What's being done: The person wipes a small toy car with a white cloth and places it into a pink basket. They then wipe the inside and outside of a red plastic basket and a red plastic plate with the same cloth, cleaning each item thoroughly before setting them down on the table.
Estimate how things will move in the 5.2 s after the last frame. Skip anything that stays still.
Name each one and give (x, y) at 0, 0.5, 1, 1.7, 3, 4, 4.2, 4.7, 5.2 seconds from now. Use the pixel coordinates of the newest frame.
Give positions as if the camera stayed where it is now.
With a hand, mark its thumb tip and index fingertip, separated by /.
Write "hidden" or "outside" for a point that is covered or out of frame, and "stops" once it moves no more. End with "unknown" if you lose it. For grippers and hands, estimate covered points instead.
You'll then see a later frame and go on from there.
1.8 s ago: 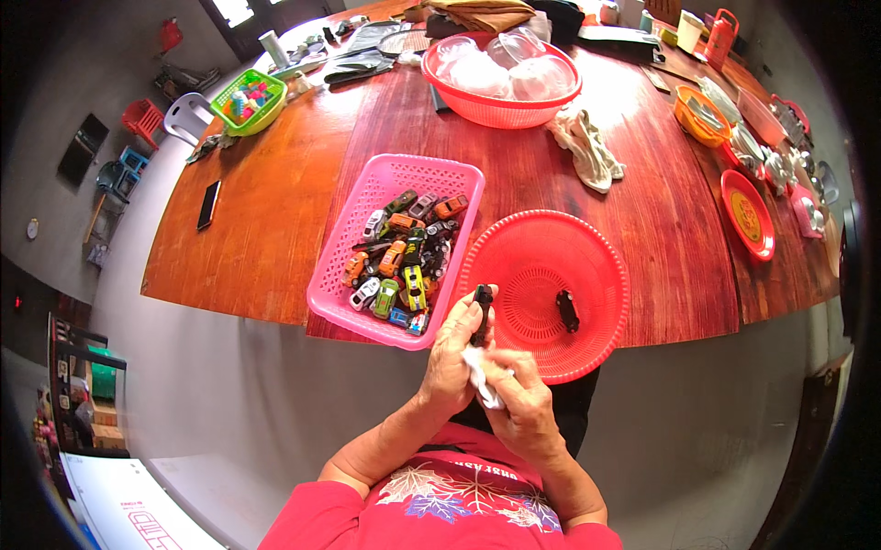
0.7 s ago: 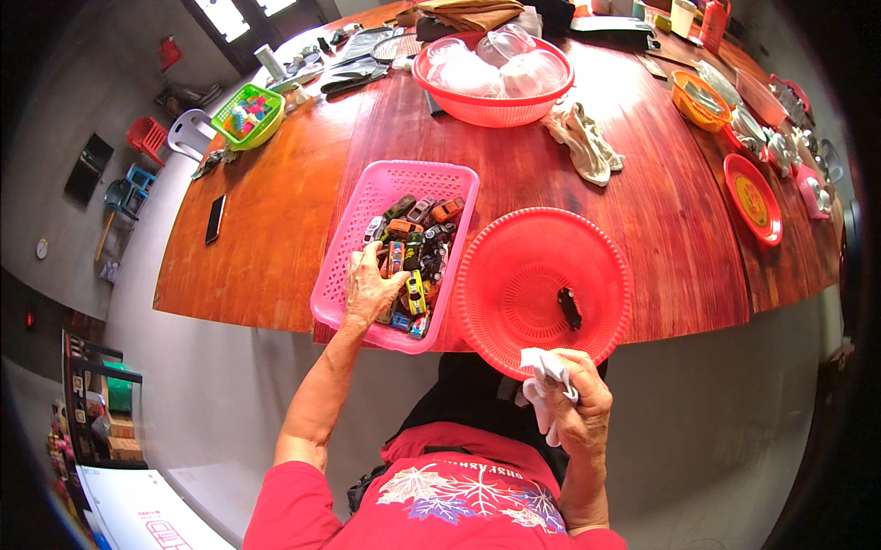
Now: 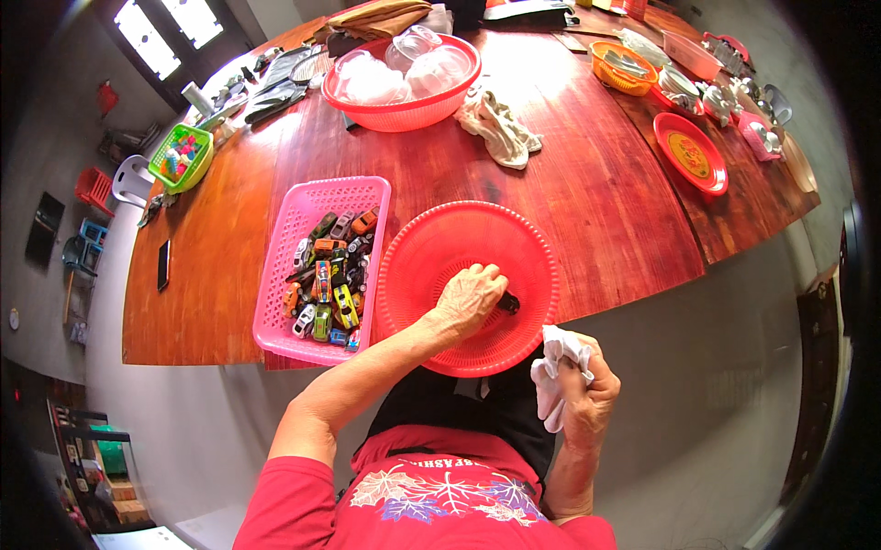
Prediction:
red toy car with black underside: (507, 301) (498, 294) (466, 313) (455, 333) (427, 311) (420, 318) (419, 319) (417, 327) (411, 317)
white cloth: (559, 371) (500, 331) (481, 331) (480, 318) (440, 359) (446, 338) (428, 364) (452, 325) (446, 356)
left hand: (489, 293)/(500, 281) (487, 325)/(500, 307) (450, 326)/(477, 312) (457, 317)/(473, 300) (409, 302)/(445, 304) (411, 305)/(443, 306) (405, 299)/(438, 302) (416, 320)/(438, 302) (409, 297)/(430, 309)
right hand: (562, 357)/(559, 343) (504, 344)/(511, 318) (485, 345)/(477, 319) (485, 336)/(481, 303) (441, 367)/(431, 343) (456, 352)/(447, 323) (434, 381)/(419, 357) (454, 347)/(450, 305) (449, 361)/(444, 331)

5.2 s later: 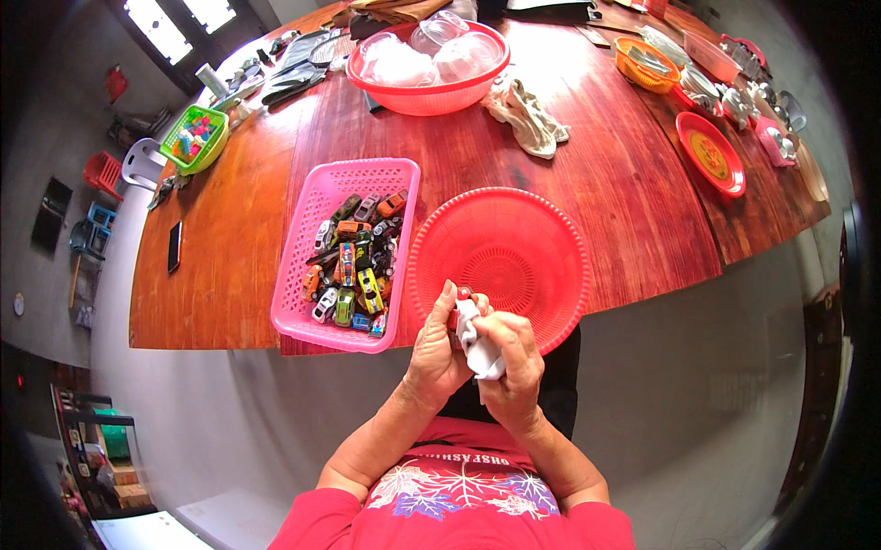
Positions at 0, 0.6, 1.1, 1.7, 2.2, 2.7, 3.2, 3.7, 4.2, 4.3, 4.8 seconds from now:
red toy car with black underside: (461, 302) (471, 299) (454, 319) (452, 308) (447, 303) (456, 310) (457, 315) (451, 307) (446, 298) (452, 322) (445, 316)
white cloth: (479, 345) (469, 347) (478, 347) (464, 354) (460, 356) (468, 360) (490, 362) (466, 309) (471, 355) (482, 318) (473, 370)
left hand: (441, 283)/(464, 296) (446, 285)/(470, 281) (434, 286)/(452, 277) (432, 287)/(449, 283) (422, 289)/(445, 285) (431, 290)/(452, 283) (433, 296)/(448, 272) (436, 298)/(458, 282) (423, 291)/(457, 277) (431, 292)/(464, 275) (420, 292)/(452, 284)
right hand: (480, 350)/(479, 319) (468, 352)/(461, 323) (477, 352)/(479, 323) (458, 361)/(456, 342) (457, 365)/(450, 345) (459, 370)/(454, 349) (473, 348)/(479, 324) (461, 312)/(464, 282) (466, 360)/(469, 332) (475, 333)/(478, 297) (470, 364)/(468, 333)

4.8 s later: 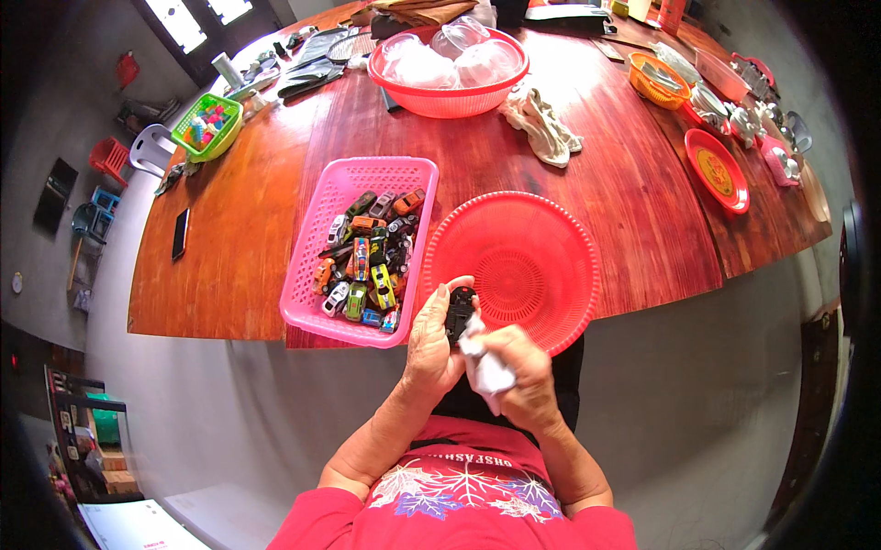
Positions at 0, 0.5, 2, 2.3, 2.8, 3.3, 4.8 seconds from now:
white cloth: (486, 367) (470, 357) (481, 384) (479, 361) (476, 333) (482, 317) (456, 314)
right hand: (483, 362)/(483, 330) (475, 362)/(473, 328) (480, 377)/(484, 347) (460, 349)/(472, 323) (477, 327)/(484, 301) (475, 308)/(474, 293) (463, 332)/(462, 299)

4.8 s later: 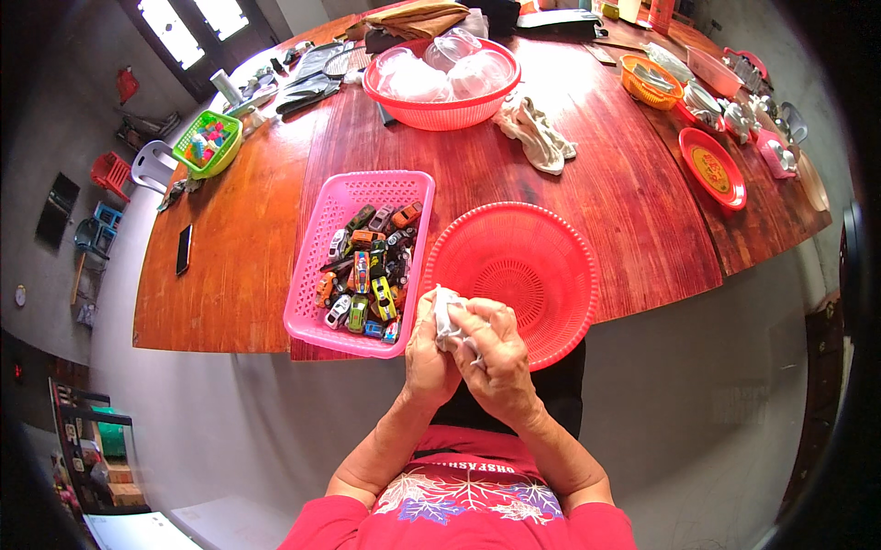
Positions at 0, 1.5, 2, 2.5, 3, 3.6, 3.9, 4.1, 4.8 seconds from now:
red toy car with black underside: hidden (474, 320) (473, 319) (471, 318) (470, 317) (460, 302) (458, 309) (456, 316) (476, 320)
white cloth: (452, 324) (467, 353) (456, 318) (471, 314) (467, 347) (478, 309) (460, 326) (486, 330) (501, 316)
left hand: (424, 303)/(450, 296) (451, 309)/(469, 301) (427, 310)/(478, 298) (430, 307)/(482, 284) (452, 310)/(477, 296) (453, 307)/(470, 286) (442, 308)/(458, 294) (442, 303)/(448, 289) (466, 316)/(471, 295)
right hand: (460, 342)/(457, 310) (475, 374)/(469, 347) (462, 345)/(456, 314) (469, 341)/(475, 301) (473, 368)/(463, 349) (477, 326)/(483, 295) (468, 361)/(459, 328) (488, 352)/(490, 318) (498, 329)/(499, 310)

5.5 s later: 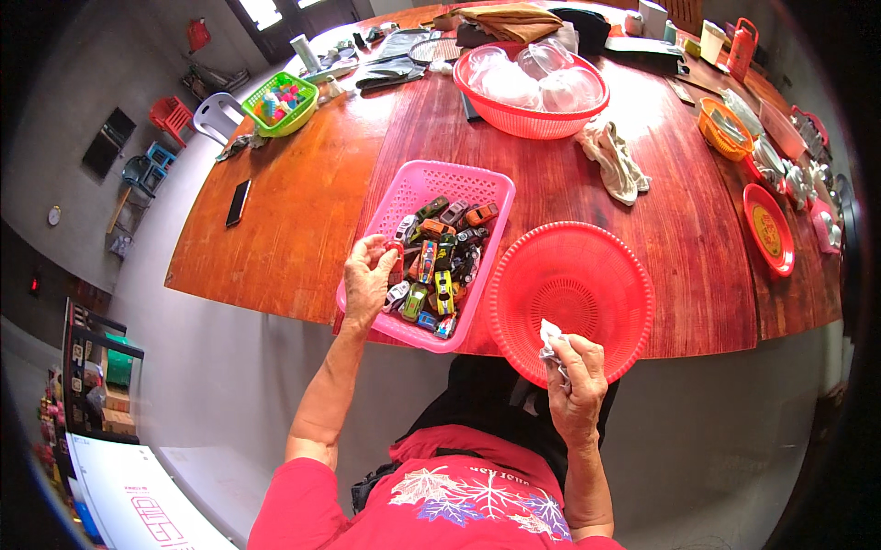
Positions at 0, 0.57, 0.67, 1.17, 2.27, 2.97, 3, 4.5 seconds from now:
white cloth: (553, 349) (554, 351) (557, 351) (559, 354) (568, 330) (541, 317) (538, 318) (499, 343)
pink rectangular basket of toy cars: (428, 254) (428, 254) (428, 254) (428, 254) (407, 116) (409, 103) stops
round red plastic basket: (570, 304) (570, 304) (570, 304) (570, 304) (570, 304) (565, 282) (564, 283) (546, 296)
left hand: (395, 251)/(387, 240) (412, 254)/(405, 252) (414, 256)/(405, 252) (368, 309)/(341, 305) (397, 154)/(401, 159) (499, 285)/(494, 256) (509, 300)/(501, 267) (488, 334)/(492, 319)
right hand: (548, 365)/(556, 341) (553, 369)/(559, 344) (553, 368)/(559, 344) (558, 361)/(563, 342) (575, 346)/(575, 316) (538, 339)/(547, 312) (535, 340)/(545, 312) (504, 372)/(498, 343)

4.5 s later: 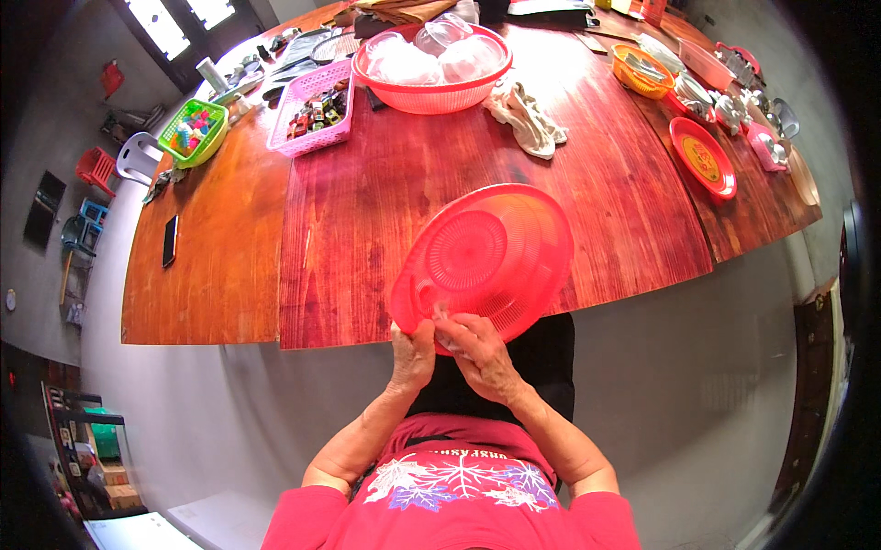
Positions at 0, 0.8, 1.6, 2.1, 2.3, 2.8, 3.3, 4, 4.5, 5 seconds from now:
white cloth: (443, 324) (434, 333) (479, 254) (439, 298) (471, 230) (454, 338) (454, 302) (491, 308) (476, 333) (435, 334)
round red plastic basket: (480, 267) (455, 261) (477, 282) (485, 280) (485, 287) (484, 289) (499, 284) (495, 284) (468, 276) (450, 274)
left hand: (429, 318)/(432, 302) (412, 313)/(419, 301) (438, 329)/(409, 278) (441, 327)/(413, 275) (444, 331)/(413, 282) (430, 337)/(439, 316) (459, 322)/(427, 273) (461, 315)/(429, 258) (420, 283)/(403, 239) (397, 324)/(414, 309)
right hand: (457, 352)/(442, 324) (426, 352)/(417, 324) (474, 262)/(479, 246) (438, 313)/(431, 292) (476, 239)/(472, 222) (467, 346)/(454, 338) (450, 321)/(440, 301) (491, 325)/(477, 303) (477, 361)/(471, 350) (440, 374)/(430, 345)

